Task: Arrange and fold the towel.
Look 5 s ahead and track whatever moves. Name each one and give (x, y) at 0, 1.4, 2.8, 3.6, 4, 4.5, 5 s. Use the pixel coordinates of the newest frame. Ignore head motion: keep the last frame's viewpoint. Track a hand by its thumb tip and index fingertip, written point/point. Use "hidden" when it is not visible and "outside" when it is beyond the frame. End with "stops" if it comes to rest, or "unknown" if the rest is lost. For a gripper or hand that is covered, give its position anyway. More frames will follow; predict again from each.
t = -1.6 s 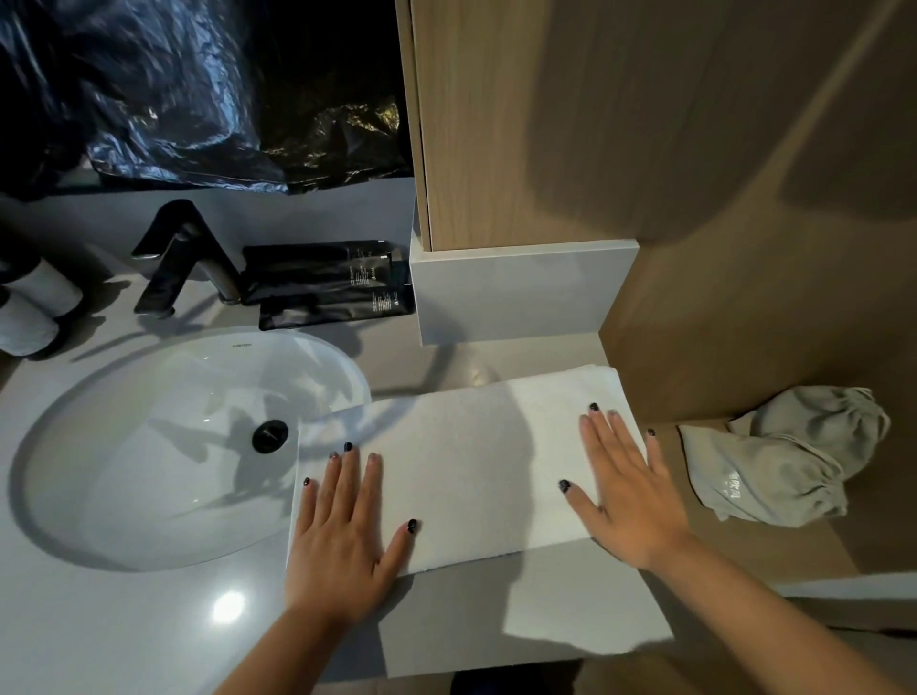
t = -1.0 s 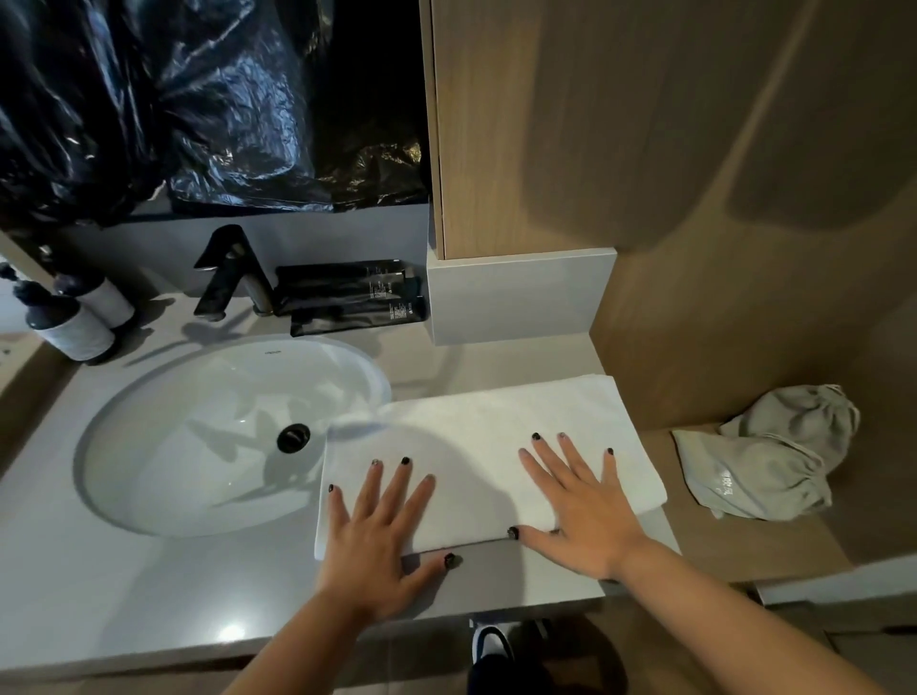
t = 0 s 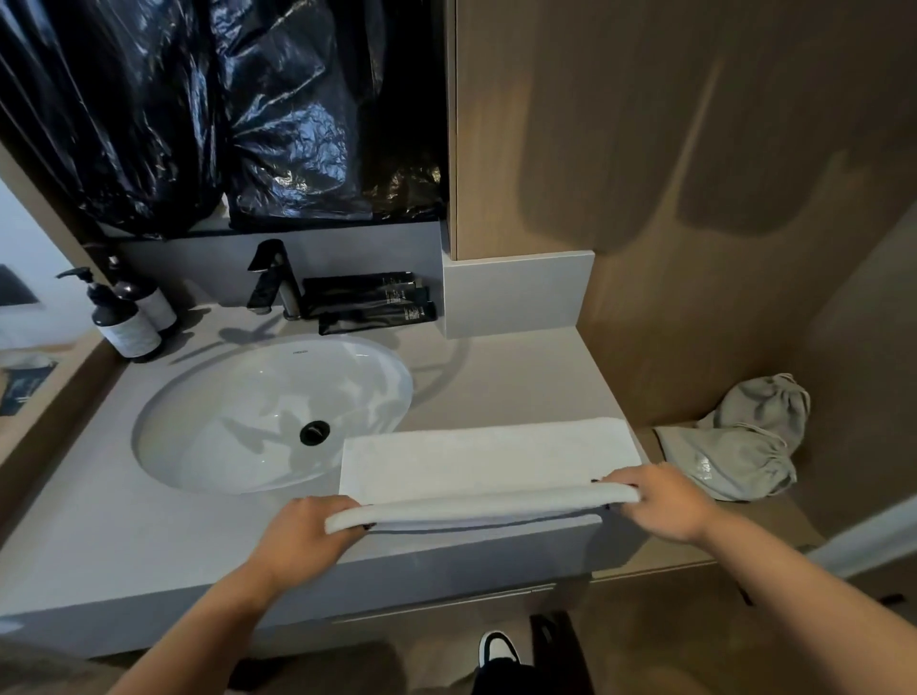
white hand towel: (487, 480) (488, 455) (495, 462) (486, 454) (487, 451) (498, 475) (502, 512)
left hand: (367, 524)/(369, 530) (427, 429)/(430, 401) (490, 448)/(479, 428) (432, 477)/(425, 425) (460, 435)/(455, 417) (532, 464)/(496, 451) (507, 479)/(482, 482)
right hand: (611, 504)/(595, 503) (593, 415)/(622, 434) (503, 437)/(506, 420) (554, 432)/(542, 398) (565, 401)/(567, 376) (574, 472)/(601, 441) (542, 483)/(549, 487)

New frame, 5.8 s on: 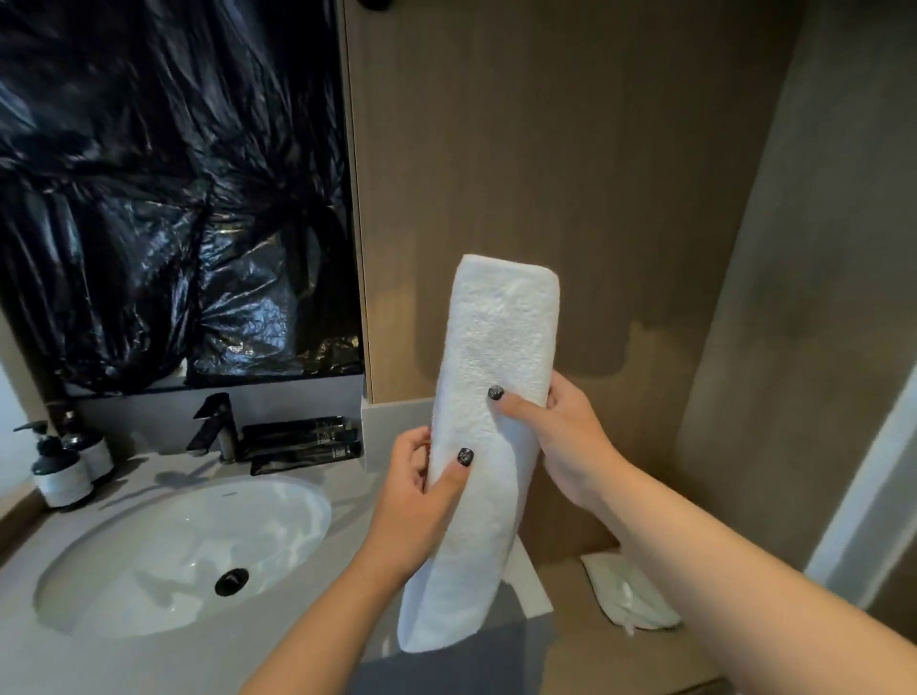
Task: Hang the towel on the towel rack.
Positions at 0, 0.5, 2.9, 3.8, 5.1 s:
white hand towel: (484, 451) (662, 158) outside outside outside
left hand: (473, 450)/(451, 435) (681, 80)/(631, 145) outside outside outside
right hand: (492, 400)/(493, 366) outside outside outside outside

